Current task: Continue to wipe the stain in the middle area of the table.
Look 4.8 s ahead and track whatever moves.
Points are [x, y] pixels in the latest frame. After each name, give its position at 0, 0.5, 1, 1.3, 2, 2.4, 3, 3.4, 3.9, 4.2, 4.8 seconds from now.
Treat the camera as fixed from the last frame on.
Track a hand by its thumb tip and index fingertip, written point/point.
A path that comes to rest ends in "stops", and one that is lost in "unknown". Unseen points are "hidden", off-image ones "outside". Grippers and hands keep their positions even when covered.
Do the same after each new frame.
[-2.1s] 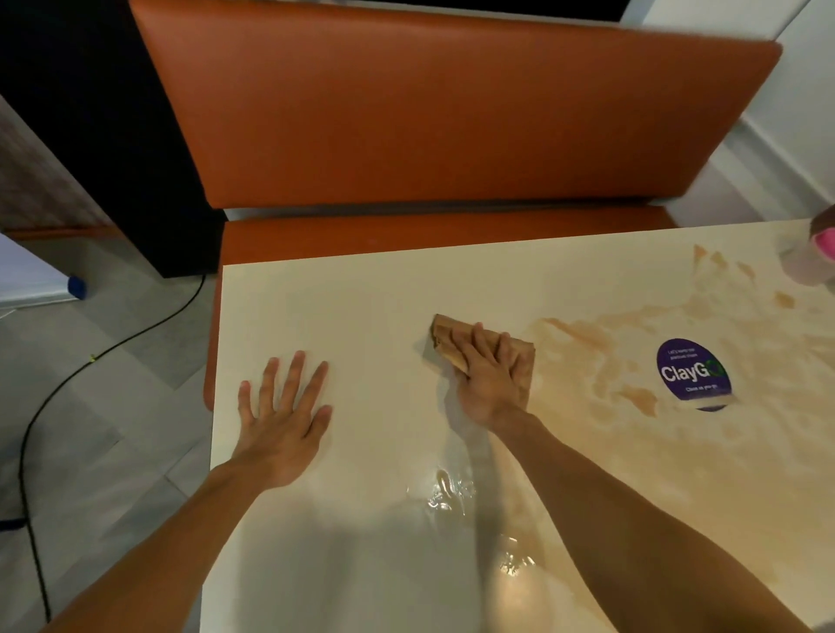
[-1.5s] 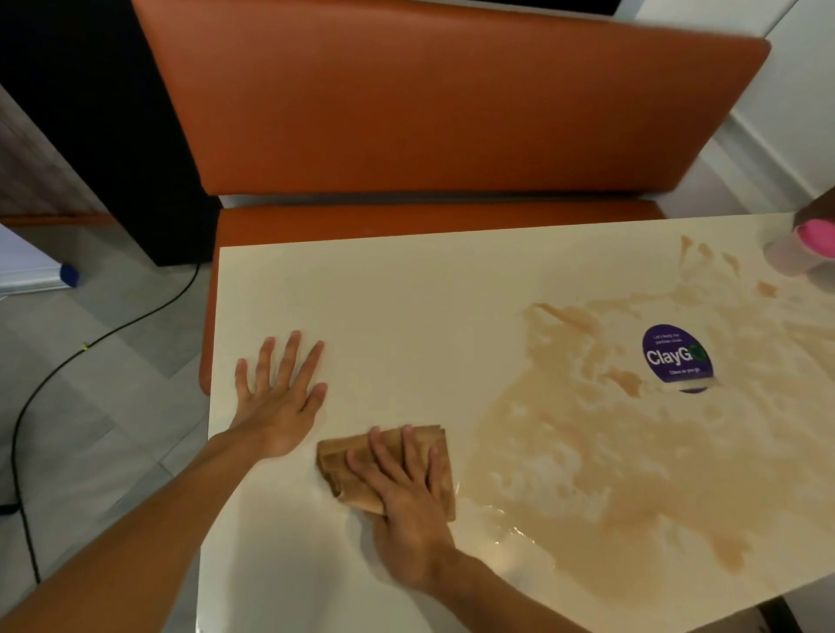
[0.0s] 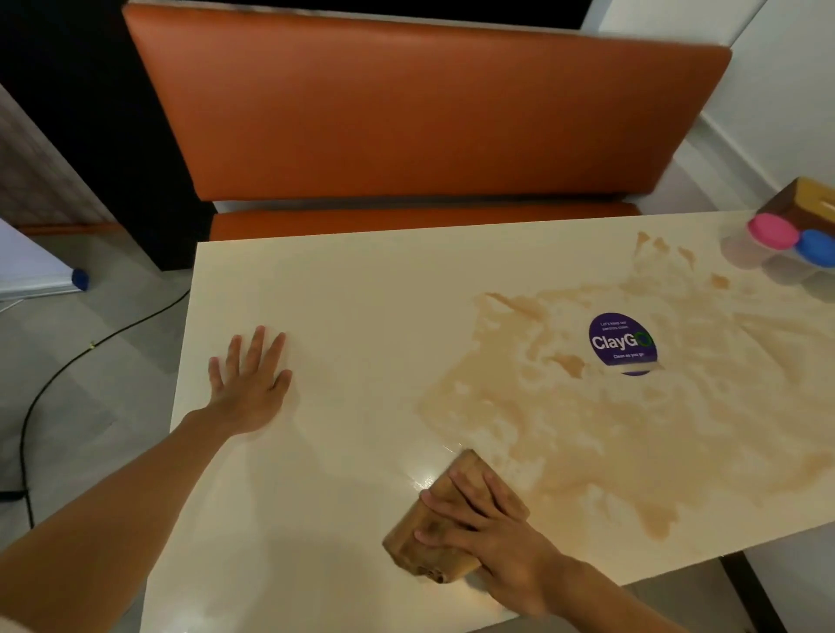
folded brown cloth: [454, 518] [484, 458] [408, 347] [400, 402] [461, 531] [510, 501] [588, 454] [617, 463] [593, 533] [543, 557] [510, 526]
left hand: [285, 371]/[278, 333] [379, 474]/[392, 436] [411, 361]/[415, 343] [413, 421]/[432, 369] [481, 597]/[489, 509] [516, 509]/[518, 481] [564, 430]/[548, 411] [428, 526]/[412, 453] [424, 529]/[414, 458] [422, 529]/[413, 457] [387, 538]/[380, 470]
right hand: [466, 552]/[418, 529] [481, 469]/[458, 451] [504, 403]/[487, 394] [550, 451]/[528, 428] [554, 453]/[530, 429] [548, 451]/[528, 434] [578, 437]/[559, 439] [624, 497]/[625, 454] [569, 544]/[591, 486] [522, 571]/[539, 503] [522, 541]/[502, 501]

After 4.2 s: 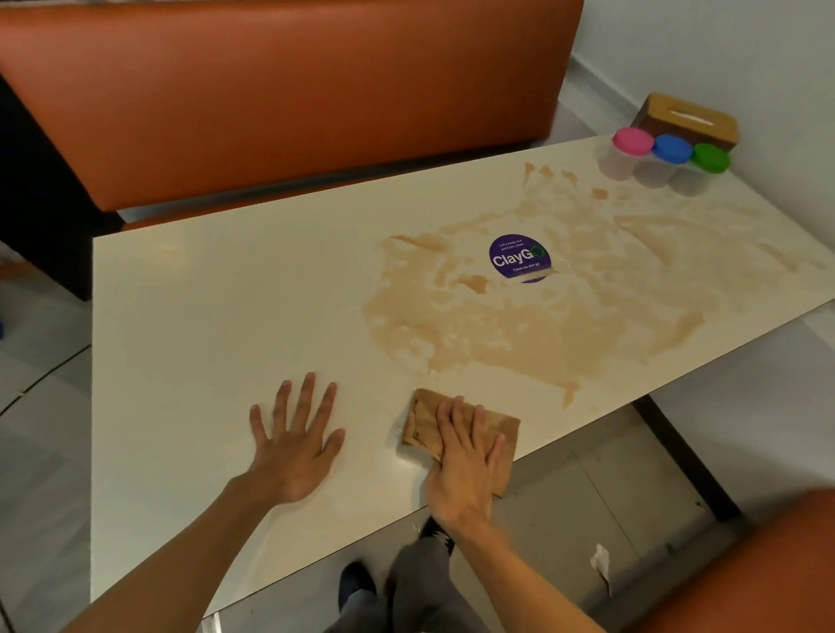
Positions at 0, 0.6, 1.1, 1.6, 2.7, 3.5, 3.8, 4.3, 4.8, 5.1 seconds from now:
folded brown cloth: [459, 437] [413, 406] [367, 399] [418, 462] [389, 436] [510, 403] [488, 414] [417, 441] [381, 527] [391, 373]
left hand: [337, 428]/[331, 380] [312, 447]/[302, 398] [303, 450]/[300, 399] [298, 451]/[300, 400] [298, 452]/[300, 401] [303, 449]/[300, 402] [305, 451]/[303, 401] [305, 453]/[303, 402] [304, 458]/[304, 406] [303, 459]/[304, 404]
right hand: [444, 453]/[449, 394] [422, 413]/[407, 391] [369, 425]/[334, 391] [430, 486]/[384, 470] [402, 458]/[359, 424] [539, 438]/[508, 380] [457, 431]/[474, 376] [392, 462]/[405, 398] [378, 554]/[346, 505] [409, 398]/[382, 354]

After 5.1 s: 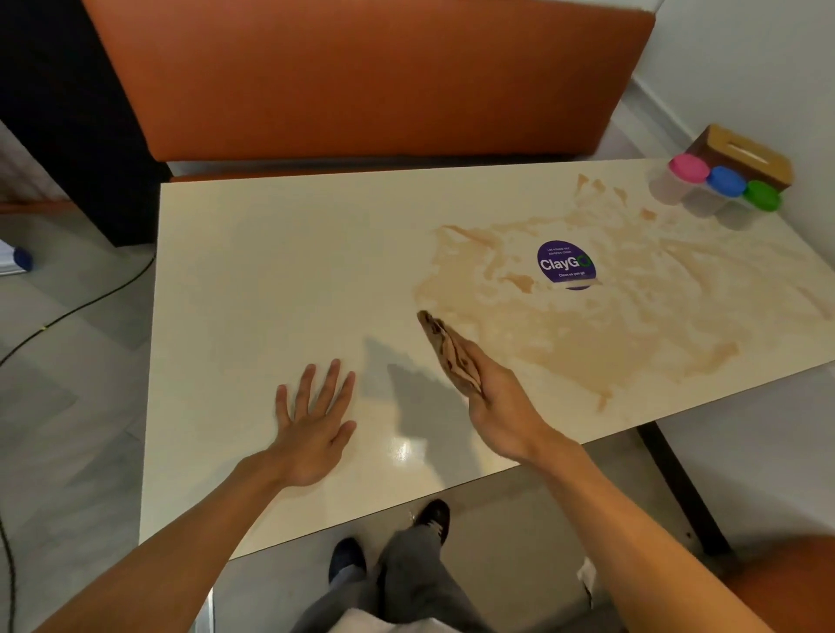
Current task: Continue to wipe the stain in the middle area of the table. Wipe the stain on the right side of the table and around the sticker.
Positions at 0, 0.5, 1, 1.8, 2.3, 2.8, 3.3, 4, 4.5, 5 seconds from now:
folded brown cloth: [450, 352] [423, 415] [438, 496] [507, 262] [482, 170] [472, 220] [434, 249] [483, 236] [436, 260] [411, 293]
left hand: [353, 423]/[354, 372] [352, 424]/[353, 373] [352, 425]/[348, 375] [389, 321]/[394, 298] [390, 253]/[373, 229] [394, 250]/[375, 230] [383, 248]/[375, 227] [378, 252]/[376, 229] [371, 254]/[372, 228] [330, 286]/[341, 255]
right hand: [464, 379]/[444, 333] [420, 438]/[395, 388] [436, 527]/[399, 480] [508, 267]/[493, 246] [491, 193]/[486, 157] [448, 228]/[457, 189] [426, 268]/[406, 241] [475, 243]/[465, 212] [416, 268]/[422, 232] [396, 293]/[390, 273]

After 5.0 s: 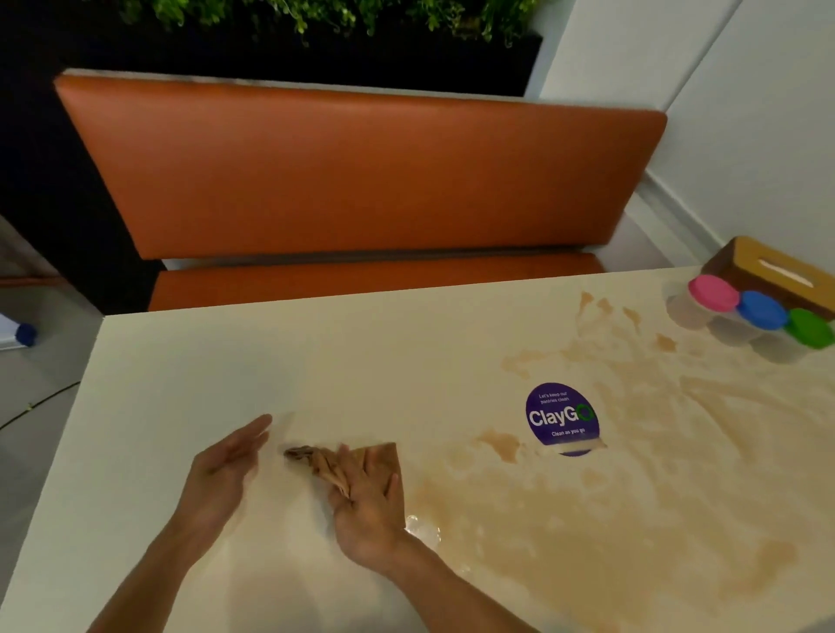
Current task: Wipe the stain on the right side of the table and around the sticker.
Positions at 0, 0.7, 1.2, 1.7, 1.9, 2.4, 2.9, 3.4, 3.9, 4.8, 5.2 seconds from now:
folded brown cloth: [355, 475] [304, 485] [326, 459] [366, 548] [396, 593] [429, 585] [470, 421] [439, 435] [412, 530] [480, 549] [515, 480]
left hand: [254, 462]/[274, 421] [320, 445]/[334, 451] [337, 482]/[361, 421] [389, 571]/[390, 494] [418, 610]/[414, 530] [441, 594]/[453, 557] [470, 444]/[508, 410] [430, 457]/[478, 428] [418, 581]/[451, 505] [486, 528]/[501, 499] [508, 452]/[501, 428]
right hand: [331, 480]/[334, 443] [393, 465]/[377, 459] [538, 494]/[520, 453] [538, 494]/[519, 453] [535, 495]/[516, 454] [544, 492]/[531, 452] [545, 492]/[548, 439] [548, 487]/[551, 436] [548, 489]/[549, 439] [539, 537]/[468, 491] [504, 461]/[485, 457]

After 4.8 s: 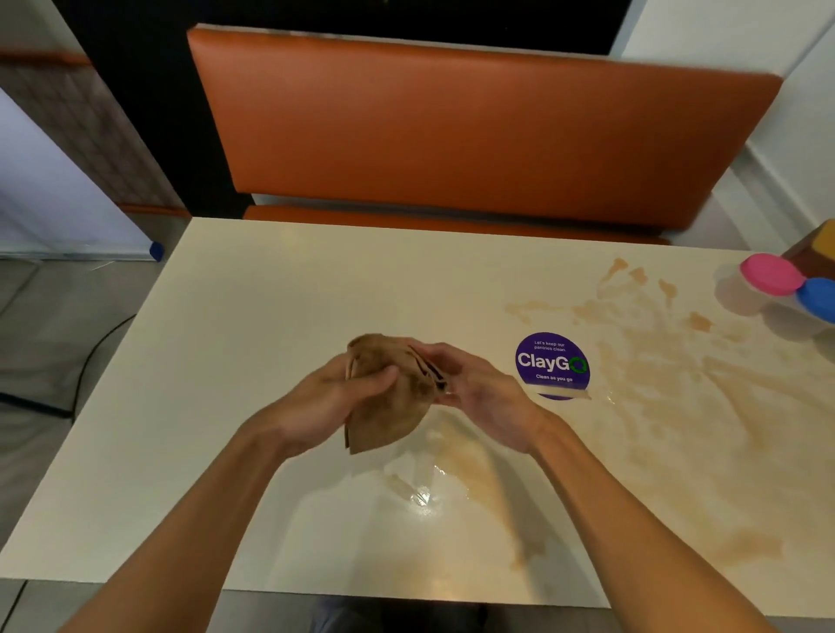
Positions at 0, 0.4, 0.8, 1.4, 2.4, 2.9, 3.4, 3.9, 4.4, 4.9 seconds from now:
folded brown cloth: [391, 390] [442, 355] [483, 316] [449, 381] [392, 551] [405, 437] [445, 528] [521, 606] [615, 531] [506, 534]
left hand: [398, 372]/[421, 361] [433, 323]/[446, 319] [343, 406]/[334, 365] stops
right hand: [435, 385]/[402, 357] [434, 336]/[420, 332] [496, 345]/[486, 302] [435, 399]/[433, 348] [406, 573]/[372, 521] [407, 463]/[375, 412] [460, 565]/[412, 509] outside/[492, 571] [574, 530]/[614, 488] [469, 532]/[516, 482]

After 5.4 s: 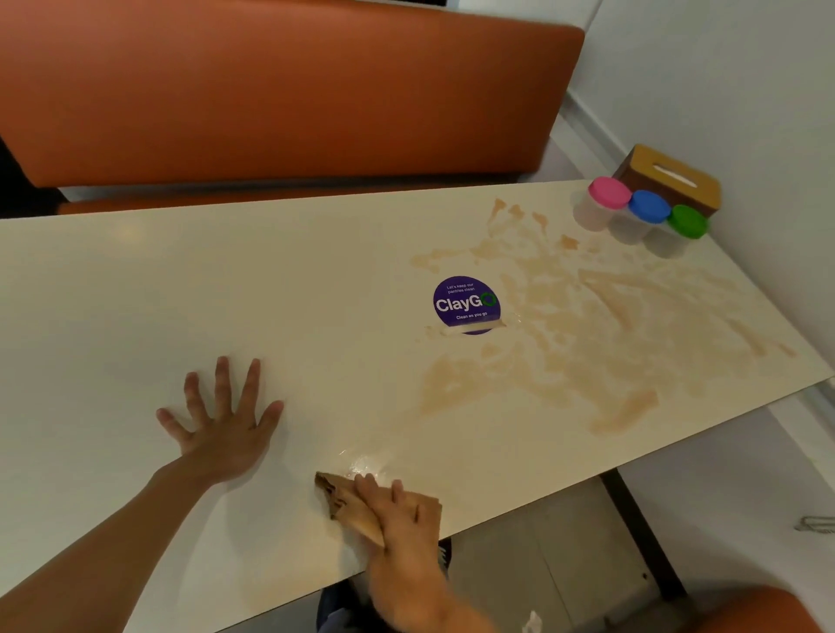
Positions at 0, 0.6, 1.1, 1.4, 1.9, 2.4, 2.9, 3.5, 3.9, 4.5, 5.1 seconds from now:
folded brown cloth: [376, 510] [439, 370] [405, 453] [401, 541] [348, 411] [376, 526] [463, 466] [406, 466] [346, 528] [447, 399] [522, 173]
left hand: [279, 402]/[253, 361] [281, 397]/[254, 357] [278, 398]/[251, 358] [282, 397]/[253, 358] [279, 399]/[252, 360] [278, 400]/[252, 360] [283, 400]/[257, 360] [281, 399]/[254, 360] [278, 404]/[253, 364] [303, 388]/[315, 371] [389, 260]/[365, 237]
right hand: [355, 534]/[337, 472] [431, 397]/[419, 341] [395, 500]/[372, 429] [393, 596]/[357, 535] [352, 440]/[320, 388] [393, 569]/[344, 514] [485, 505]/[454, 452] [370, 511]/[392, 430] [323, 578]/[322, 491] [441, 377]/[420, 366] [525, 180]/[510, 169]

